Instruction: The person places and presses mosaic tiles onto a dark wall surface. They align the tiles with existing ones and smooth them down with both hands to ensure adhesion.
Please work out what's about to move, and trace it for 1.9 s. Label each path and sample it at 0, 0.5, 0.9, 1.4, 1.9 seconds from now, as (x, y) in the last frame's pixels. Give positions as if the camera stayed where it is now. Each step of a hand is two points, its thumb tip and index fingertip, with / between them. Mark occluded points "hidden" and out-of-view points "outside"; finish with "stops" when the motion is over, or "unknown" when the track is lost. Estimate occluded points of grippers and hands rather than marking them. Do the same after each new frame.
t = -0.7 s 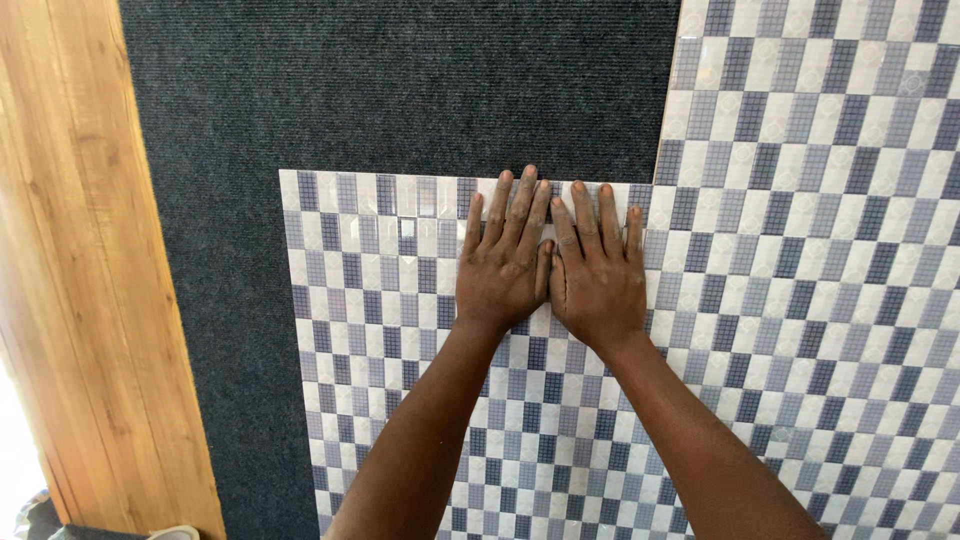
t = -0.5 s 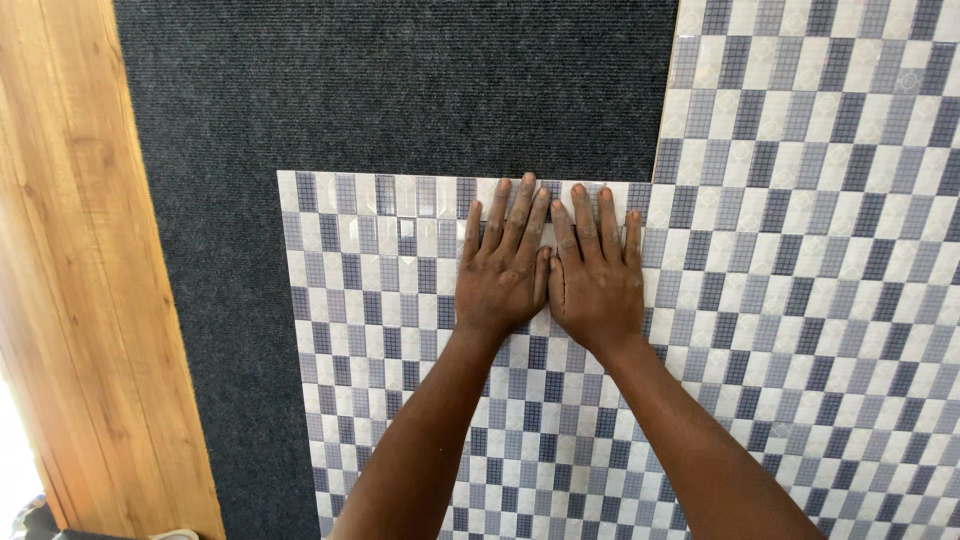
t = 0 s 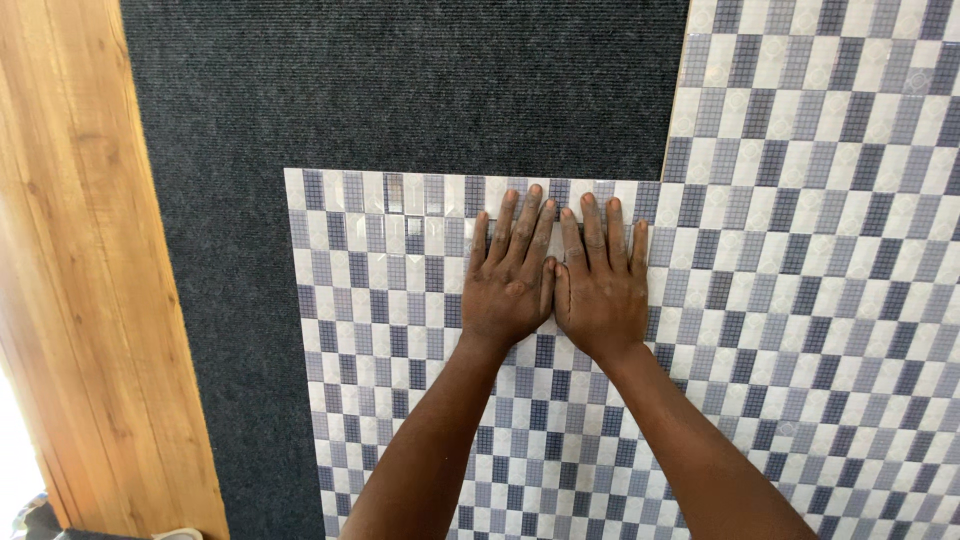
left hand: (550, 257)/(554, 203) (548, 255)/(551, 204) (549, 256)/(552, 202) (546, 280)/(548, 227) (504, 323)/(498, 271)
right hand: (557, 262)/(562, 210) (555, 261)/(559, 210) (555, 261)/(561, 210) (550, 281)/(555, 231) (510, 337)/(524, 284)

